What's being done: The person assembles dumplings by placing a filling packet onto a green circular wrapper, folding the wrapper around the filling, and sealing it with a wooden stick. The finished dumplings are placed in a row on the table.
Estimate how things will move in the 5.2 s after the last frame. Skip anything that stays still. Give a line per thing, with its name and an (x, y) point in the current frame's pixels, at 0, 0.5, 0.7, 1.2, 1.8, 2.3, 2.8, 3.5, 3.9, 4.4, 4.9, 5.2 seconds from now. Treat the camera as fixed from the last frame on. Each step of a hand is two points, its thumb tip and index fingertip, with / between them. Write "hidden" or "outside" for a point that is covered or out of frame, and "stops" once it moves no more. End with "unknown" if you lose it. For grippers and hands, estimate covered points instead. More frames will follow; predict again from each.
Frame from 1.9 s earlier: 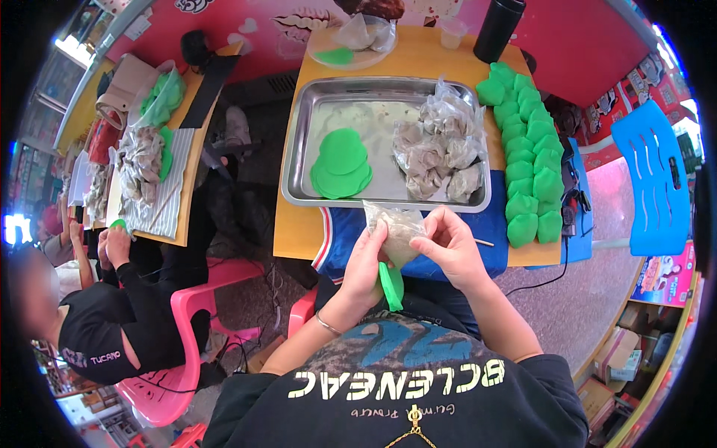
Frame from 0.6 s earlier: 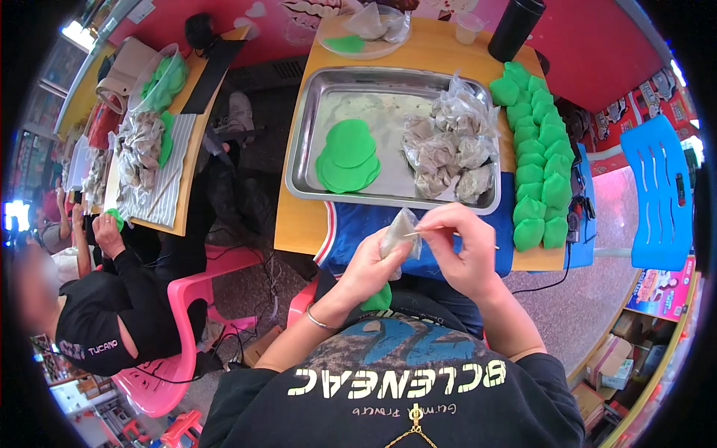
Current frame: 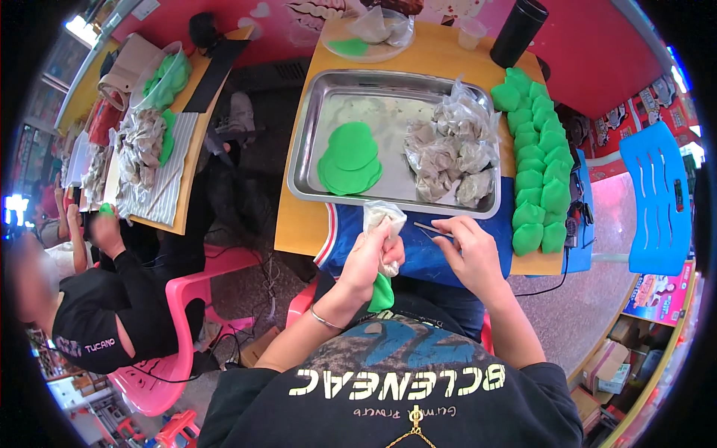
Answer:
clear filling packet: (384, 230) (394, 219) (413, 233) (436, 236) (433, 229) (430, 235) (423, 242) (452, 203) (445, 202) (433, 221) stops
green round wrapper: (381, 293) (397, 291) (389, 280) (400, 289) (417, 297) (406, 302) (395, 300) (383, 219) (390, 214) (401, 232) stops
left hand: (384, 221)/(393, 242) (395, 220)/(411, 204) (401, 227)/(403, 205) (407, 224)/(412, 227) (416, 243)/(431, 235) (422, 240)/(433, 228) (410, 237)/(420, 229) (367, 201)/(370, 201) (374, 199)/(376, 199) (402, 215)/(400, 217) stops
right hand: (440, 239)/(440, 227) (406, 237)/(407, 225) (414, 245)/(413, 235) (443, 219)/(440, 202) (446, 194)/(445, 181) (445, 200)/(438, 182) (426, 257)/(419, 246) (446, 221)/(442, 206) (432, 222)/(435, 203) (419, 233)/(421, 220) (418, 233)/(414, 224) (416, 229)/(416, 217)

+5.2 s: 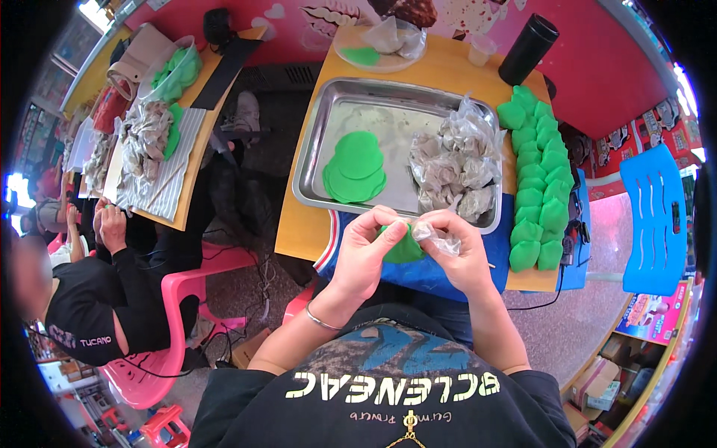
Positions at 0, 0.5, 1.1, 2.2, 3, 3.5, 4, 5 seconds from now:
green round wrapper: (401, 244) (398, 244) (398, 238) (405, 247) (414, 246) (410, 245) (409, 244) (414, 250)
left hand: (403, 227)/(399, 233) (413, 242)/(411, 242) (406, 230)/(404, 231) (417, 233)/(416, 235) (414, 230)/(417, 219) (428, 259)/(419, 218) (411, 240)/(403, 241) (415, 238)/(416, 241)
right hand: (418, 242)/(419, 230) (417, 247)/(419, 234) (428, 245)/(424, 230) (425, 249)/(430, 230) (438, 240)/(445, 221) (447, 243)/(447, 226) (447, 235)/(450, 222) (441, 235)/(449, 230)

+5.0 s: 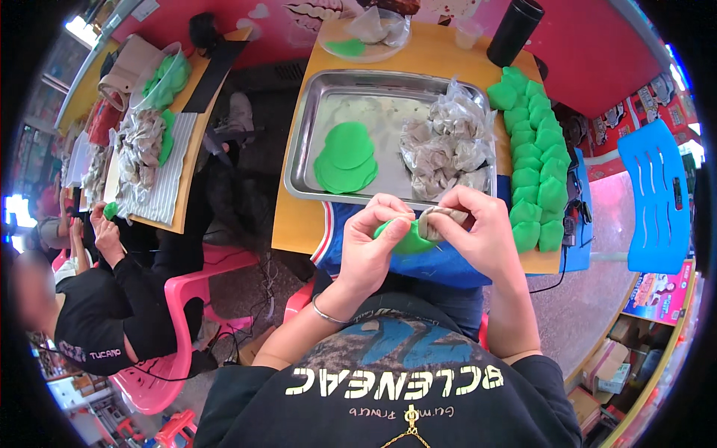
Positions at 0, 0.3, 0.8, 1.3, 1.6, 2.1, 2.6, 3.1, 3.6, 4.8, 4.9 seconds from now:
clear filling packet: (438, 223) (421, 231) hidden hidden hidden hidden hidden hidden hidden hidden hidden
green round wrapper: (407, 236) (400, 230) (402, 233) (400, 233) (401, 238) (404, 222) (403, 219) (400, 222) (402, 222) (410, 231) (413, 229)
left hand: (407, 224)/(408, 227) (405, 219)/(405, 226) (412, 221)/(412, 223) (410, 221)/(410, 223) (419, 234)/(418, 234) (402, 217)/(407, 205) (396, 219)/(405, 190) (413, 224)/(411, 187) (406, 222)/(423, 203) (408, 216)/(406, 213) (383, 209)/(401, 208)
right hand: (434, 220)/(442, 215) (425, 239)/(427, 229) (422, 237)/(434, 222) (413, 249)/(423, 229) (410, 254)/(415, 237) (415, 242)/(429, 229) (415, 240)/(422, 223) (415, 240)/(417, 229) (413, 243)/(426, 232) (423, 224)/(432, 216) (427, 222)/(434, 218)

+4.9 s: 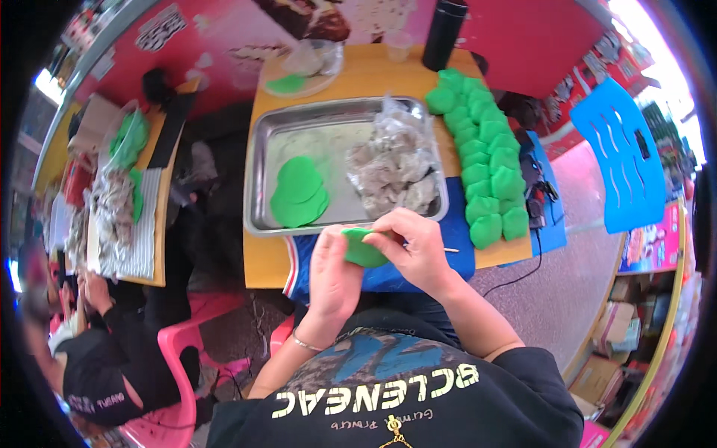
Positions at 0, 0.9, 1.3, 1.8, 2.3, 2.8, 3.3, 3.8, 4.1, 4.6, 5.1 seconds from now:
green round wrapper: (365, 246) (445, 149) (452, 127) (446, 128) stops
green round wrapper: (299, 179) (299, 179) (299, 179) (305, 185) (352, 193) (363, 204) (379, 224) (376, 240) (377, 229) (375, 215) (367, 201)
left hand: (333, 233)/(351, 229) (334, 219)/(356, 214) (314, 198)/(298, 177) (304, 191)/(298, 179) (333, 203)/(336, 190) (343, 214)/(331, 199) (376, 242)/(367, 231) (372, 249)/(363, 239) (372, 241)/(361, 229) (364, 221)/(364, 208) (380, 221)/(375, 221)
right hand: (376, 237)/(382, 232) (456, 137)/(468, 142) (457, 121)/(463, 108) (444, 131)/(449, 114) (361, 222)/(355, 208) (374, 215)/(371, 212) (374, 242)/(392, 235) (372, 259)/(391, 248) (375, 243)/(393, 238) (376, 228)/(388, 221) (386, 200)/(388, 191)

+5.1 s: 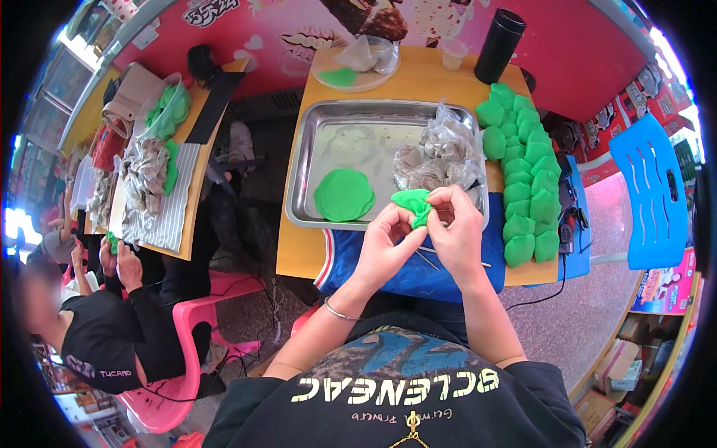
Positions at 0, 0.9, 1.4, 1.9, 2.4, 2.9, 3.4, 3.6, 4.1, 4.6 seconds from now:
green round wrapper: (413, 206) (405, 198) (405, 209) (418, 232) (408, 229) (406, 229) (403, 221) (401, 216) (415, 229) (418, 218)
left hand: (423, 227)/(418, 226) (404, 215)/(406, 206) (401, 212)/(399, 210) (406, 228)/(411, 225) (403, 224)/(409, 225) (389, 222)/(398, 224) (387, 223)/(396, 215) (398, 221)/(402, 214) (414, 255)/(410, 246) (394, 213)/(394, 205)
right hand: (431, 207)/(435, 199) (418, 210)/(419, 201) (416, 218)/(418, 203) (427, 209)/(423, 202) (421, 238)/(427, 229) (419, 226)/(423, 225) (419, 222)/(419, 215) (418, 213)/(417, 201) (420, 208)/(421, 207) (436, 201)/(438, 192)

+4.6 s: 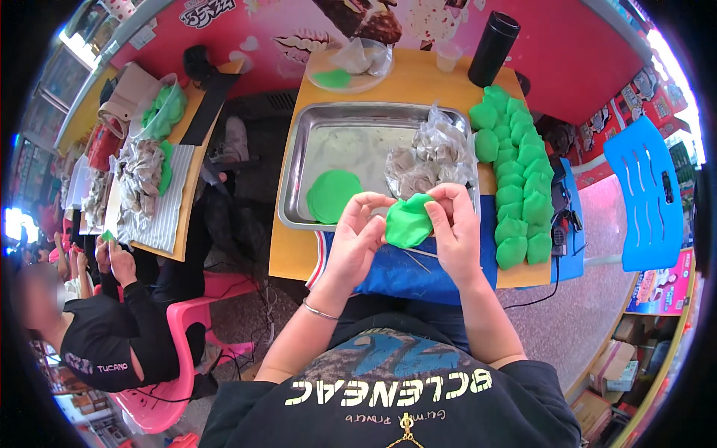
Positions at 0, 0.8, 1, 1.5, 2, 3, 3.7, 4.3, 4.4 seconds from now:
green round wrapper: (409, 221) (376, 235) (381, 247) (371, 252) (384, 268) (362, 253) (372, 252) (381, 263) (392, 269)
wooden stick: (431, 255) (431, 255) (431, 255) (431, 255) (431, 255) (433, 251) (408, 263) hidden hidden
left hand: (384, 215)/(385, 207) (353, 209)/(364, 227) (358, 212)/(363, 234) (354, 214)/(349, 239) (376, 230)/(370, 252) (352, 233)/(363, 232) (357, 247)/(371, 244) (366, 239)/(380, 211) (372, 246)/(383, 233)
right hand: (427, 203)/(429, 195) (373, 249)/(383, 236) (375, 249)/(399, 251) (419, 212)/(428, 204) (405, 237)/(414, 230) (448, 262)/(444, 252) (408, 270)/(404, 262) (406, 276)/(400, 270) (406, 275)/(401, 269)

